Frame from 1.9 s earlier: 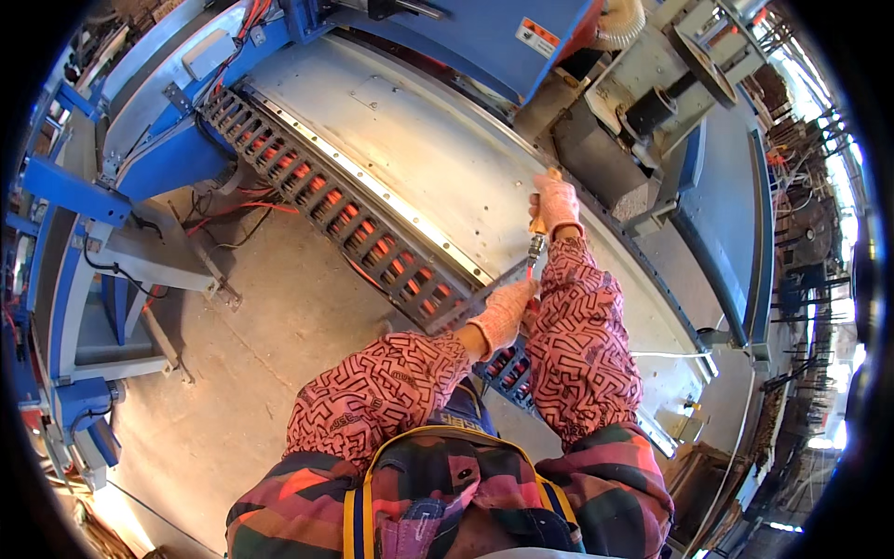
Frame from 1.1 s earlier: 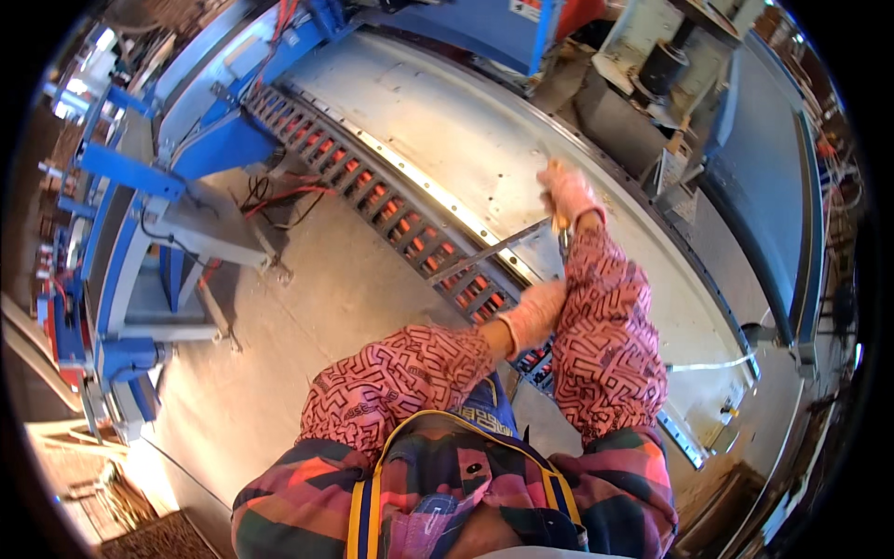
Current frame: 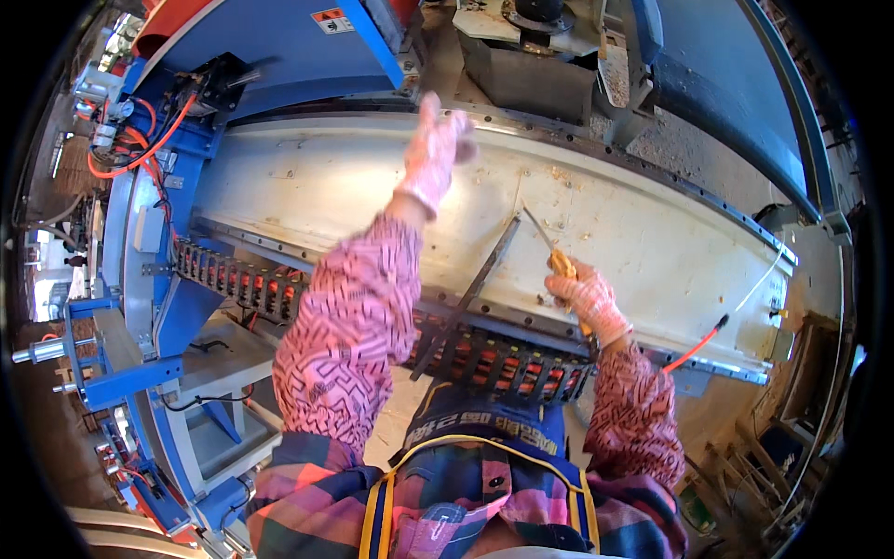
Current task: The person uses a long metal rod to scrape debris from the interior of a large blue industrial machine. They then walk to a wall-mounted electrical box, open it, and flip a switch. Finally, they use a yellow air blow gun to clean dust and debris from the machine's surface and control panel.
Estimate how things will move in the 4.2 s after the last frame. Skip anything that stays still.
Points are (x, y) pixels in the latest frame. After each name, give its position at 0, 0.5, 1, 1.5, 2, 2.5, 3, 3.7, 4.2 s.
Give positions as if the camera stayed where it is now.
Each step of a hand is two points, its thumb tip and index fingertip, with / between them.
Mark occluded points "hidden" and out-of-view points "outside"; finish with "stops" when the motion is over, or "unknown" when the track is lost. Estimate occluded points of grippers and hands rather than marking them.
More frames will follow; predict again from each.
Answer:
yellow air blow gun: (563, 266) (551, 278) (542, 289) (540, 291) (540, 297) (539, 299) stops
clear air hose with orange end: (722, 321) (722, 299) (724, 286) (723, 283) stops
left hand: (457, 116)/(432, 100) (429, 46)/(380, 59) (435, 63)/(381, 61) (450, 56)/(394, 60) (423, 44)/(378, 55) (437, 60)/(389, 53) (458, 54)/(401, 56) (472, 40)/(432, 42) (418, 58)/(381, 59)
right hand: (549, 282)/(553, 265) (541, 294)/(541, 275) (537, 306)/(533, 286) (534, 309)/(530, 289) (535, 314)/(529, 293) stops

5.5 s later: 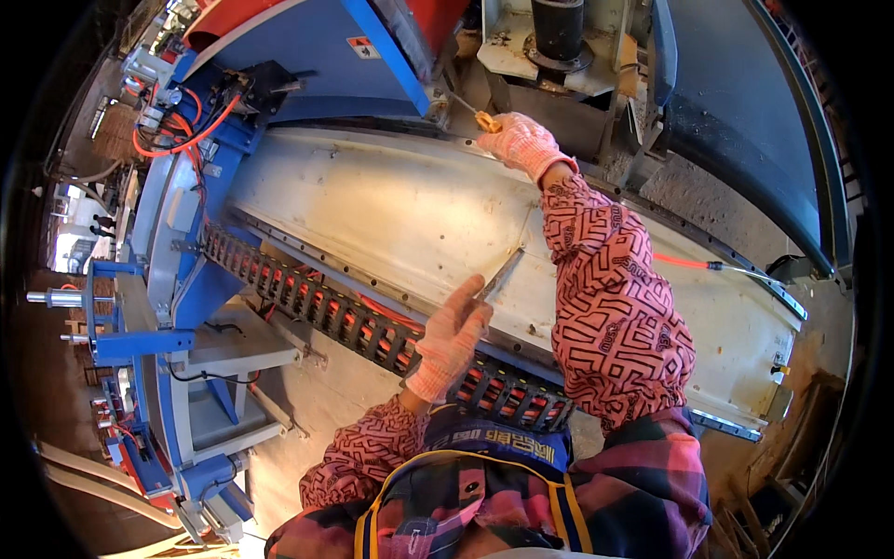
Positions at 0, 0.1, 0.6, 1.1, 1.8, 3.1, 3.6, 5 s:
yellow air blow gun: (487, 123) (481, 108) (470, 110) (475, 101) (519, 229) (541, 268) (532, 291) (677, 433)
clear air hose with orange end: (714, 266) (716, 256) (702, 256) (704, 244) (715, 285) (717, 289) (713, 302) (762, 481)
left hand: (485, 313)/(477, 282) (487, 325)/(480, 291) (479, 346)/(475, 316) (477, 349)/(475, 320) (465, 119)/(438, 104) (497, 101)/(479, 96) (402, 205)/(433, 200) (368, 382)/(375, 369)
right hand: (482, 137)/(493, 134) (480, 128)/(488, 125) (469, 122)/(479, 119) (477, 115)/(484, 114) (512, 239)/(515, 228) (527, 280)/(527, 264) (518, 309)/(513, 291) (666, 440)/(688, 438)

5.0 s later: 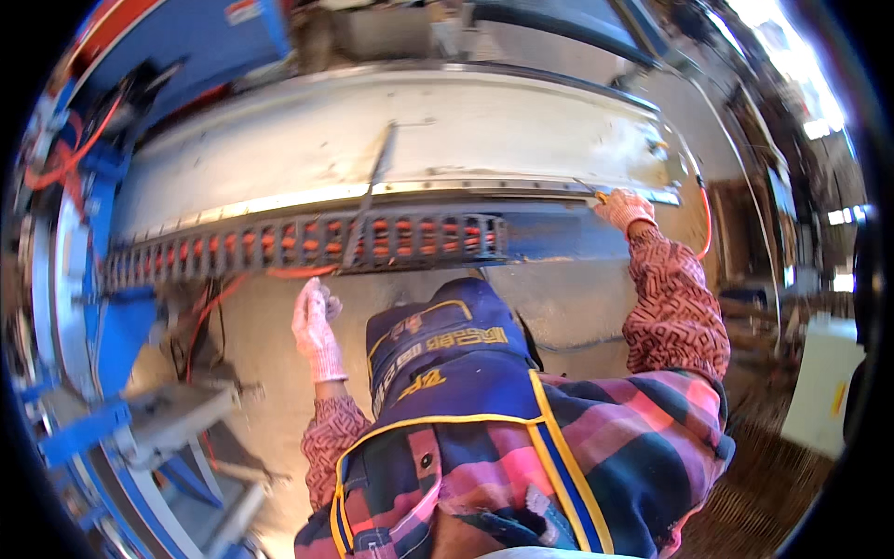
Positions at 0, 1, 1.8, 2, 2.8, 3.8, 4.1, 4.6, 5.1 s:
yellow air blow gun: (603, 200) (74, 247) (126, 311) (129, 260) (198, 60) (403, 16) (180, 19) (172, 73) (376, 108)
clear air hose with orange end: (700, 183) (232, 256) hidden hidden (541, 171) hidden hidden hidden hidden
left hand: (313, 294)/(314, 281) (412, 226)/(380, 159) (296, 389)/(297, 379) (291, 357)/(283, 344) (326, 388)/(319, 375) (470, 331)/(457, 312) (399, 293)/(387, 275) (329, 330)/(319, 321) (314, 283)/(300, 271)
right hand: (598, 207)/(615, 202) (82, 288)/(88, 257) (132, 342)/(131, 301) (132, 297)/(137, 252) (180, 87)/(223, 59) (388, 50)/(410, 12) (165, 47)/(205, 4) (166, 111)/(182, 84) (370, 128)/(388, 110)

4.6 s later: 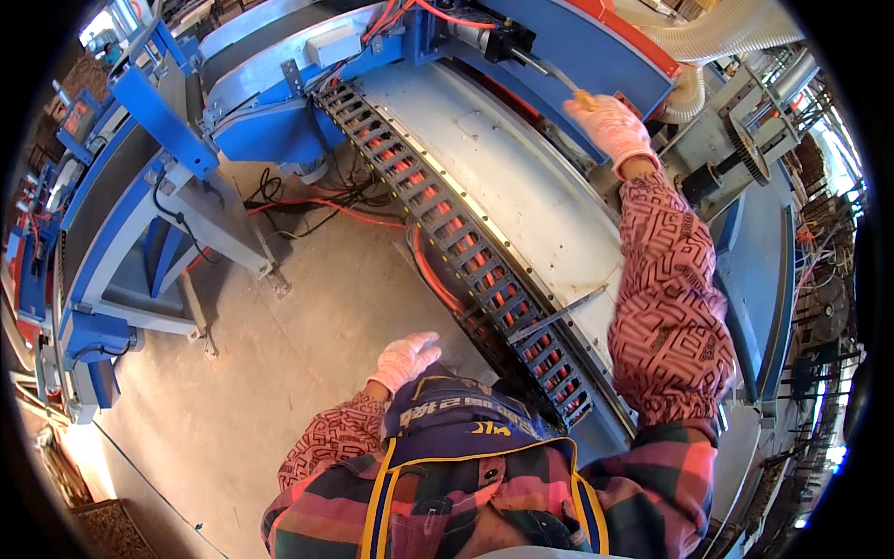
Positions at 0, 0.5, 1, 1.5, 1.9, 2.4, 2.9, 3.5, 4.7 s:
yellow air blow gun: (585, 101) (623, 276) (647, 413) (643, 464) (651, 415) (749, 386) (751, 428) (784, 322) (709, 481)
clear air hose with orange end: hidden hidden (730, 449) (708, 494) (693, 488) (717, 489) hidden hidden (729, 458)
left hand: (438, 352)/(434, 337) (475, 319)/(471, 299) (560, 339)/(556, 317) (552, 333)/(553, 311) (617, 373)/(619, 352) (596, 393)/(595, 373) (562, 364)/(564, 349) (585, 391)/(586, 377) (561, 508)/(561, 497)
right hand: (560, 115)/(575, 112) (611, 283)/(625, 283) (641, 415)/(649, 422) (642, 467)/(644, 474) (656, 420)/(653, 422) (748, 380)/(743, 388) (749, 419)/(748, 426) (784, 317)/(779, 329) (702, 489)/(703, 489)

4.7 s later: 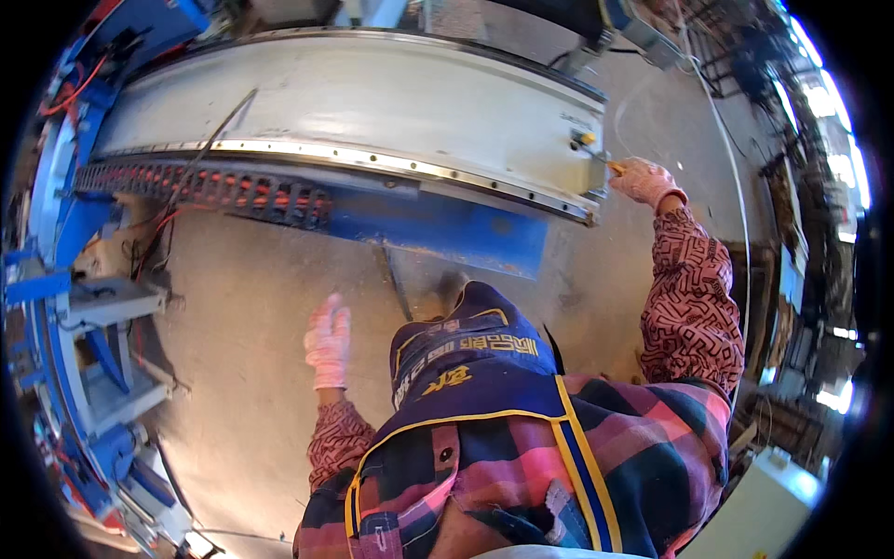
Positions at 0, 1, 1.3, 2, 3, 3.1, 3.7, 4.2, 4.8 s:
yellow air blow gun: (619, 169) (670, 250) (686, 206) (744, 155) outside outside outside outside outside
clear air hose with orange end: (622, 119) (706, 258) (690, 150) (744, 175) hidden hidden hidden hidden hidden
left hand: (351, 310)/(342, 296) (603, 279)/(596, 271) (713, 200)/(712, 191) (796, 94)/(789, 98) outside outside outside outside outside
right hand: (612, 185)/(623, 186) (664, 257)/(663, 244) (683, 212)/(681, 202) (740, 153)/(740, 153) outside outside outside outside outside

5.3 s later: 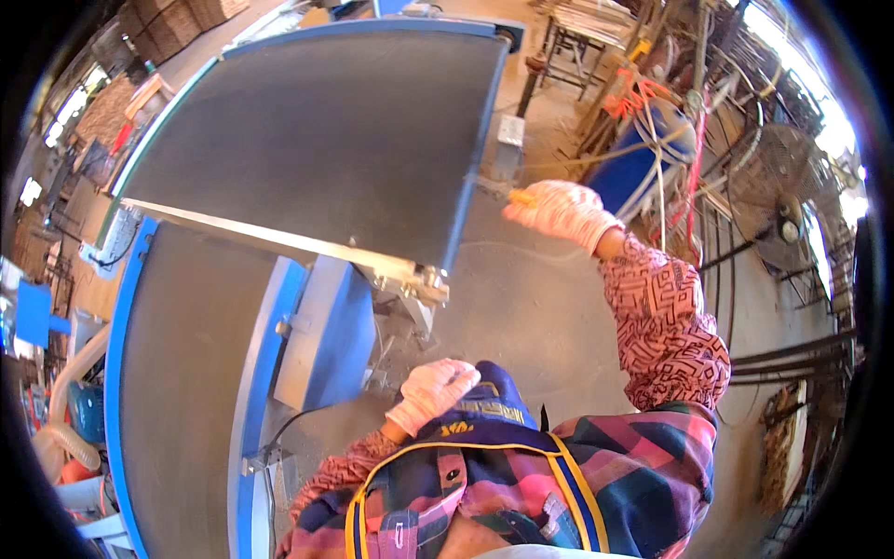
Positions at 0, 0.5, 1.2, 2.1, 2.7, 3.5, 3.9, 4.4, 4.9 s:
yellow air blow gun: (522, 200) (412, 298) hidden outside outside outside outside (730, 496) (792, 307)
clear air hose with orange end: hidden (513, 466) (641, 446) (684, 557) (662, 541) (639, 550) (651, 547) (656, 492) (763, 252)
left hand: (477, 374)/(472, 368) (489, 438)/(483, 399) (574, 431)/(576, 430) (773, 334)/(779, 332) (826, 362)/(829, 348) (617, 284)/(615, 269) (594, 290)/(594, 270) (587, 243)/(563, 243) (574, 281)/(562, 287)
right hand: (507, 214)/(525, 203) (397, 314)/(424, 288) (768, 479)/(774, 469) unknown

